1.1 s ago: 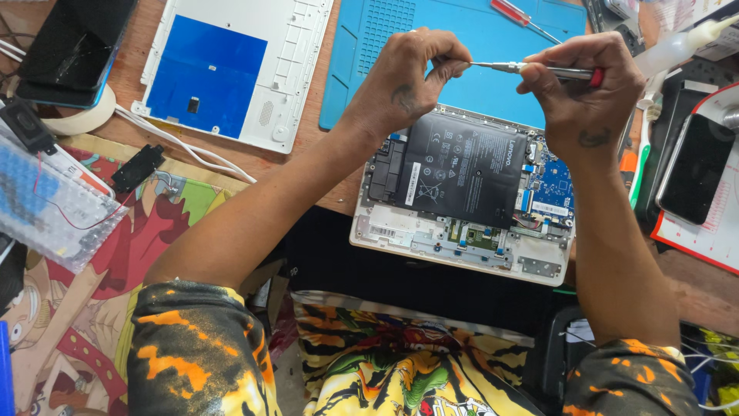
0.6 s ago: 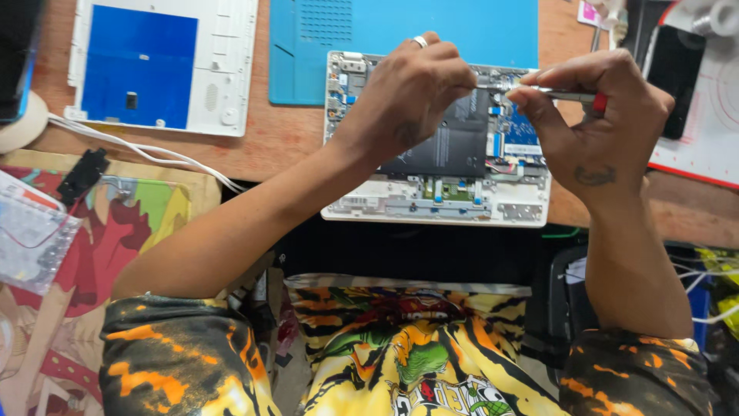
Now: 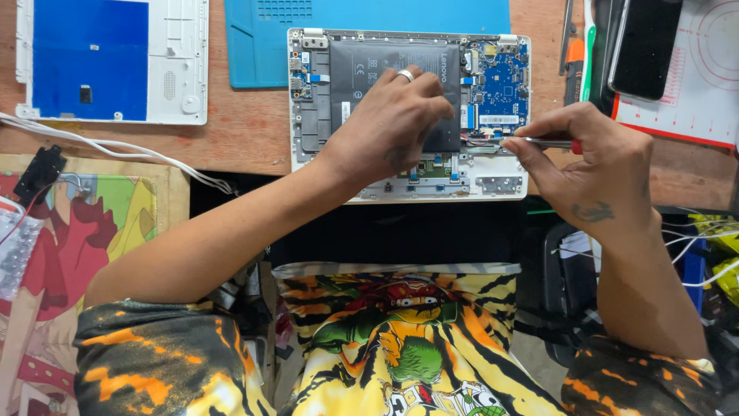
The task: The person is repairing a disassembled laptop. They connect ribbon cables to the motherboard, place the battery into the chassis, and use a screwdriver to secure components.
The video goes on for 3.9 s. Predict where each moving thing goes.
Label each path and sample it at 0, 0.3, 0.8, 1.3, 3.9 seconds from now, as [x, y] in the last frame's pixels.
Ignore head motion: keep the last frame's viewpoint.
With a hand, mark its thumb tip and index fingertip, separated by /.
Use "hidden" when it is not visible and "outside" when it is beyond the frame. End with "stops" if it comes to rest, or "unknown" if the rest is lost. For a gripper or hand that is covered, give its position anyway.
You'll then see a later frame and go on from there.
silver precision screwdriver with red cap: [529, 142] [515, 144] [502, 123] [505, 128] [529, 30]
left hand: [426, 120]/[441, 117] [430, 143]/[434, 126] [412, 140]/[433, 126] [407, 138]/[435, 125] outside
right hand: [510, 142]/[535, 130] [494, 146]/[517, 136] [470, 133]/[487, 109] [478, 130]/[483, 108] [513, 35]/[537, 25]

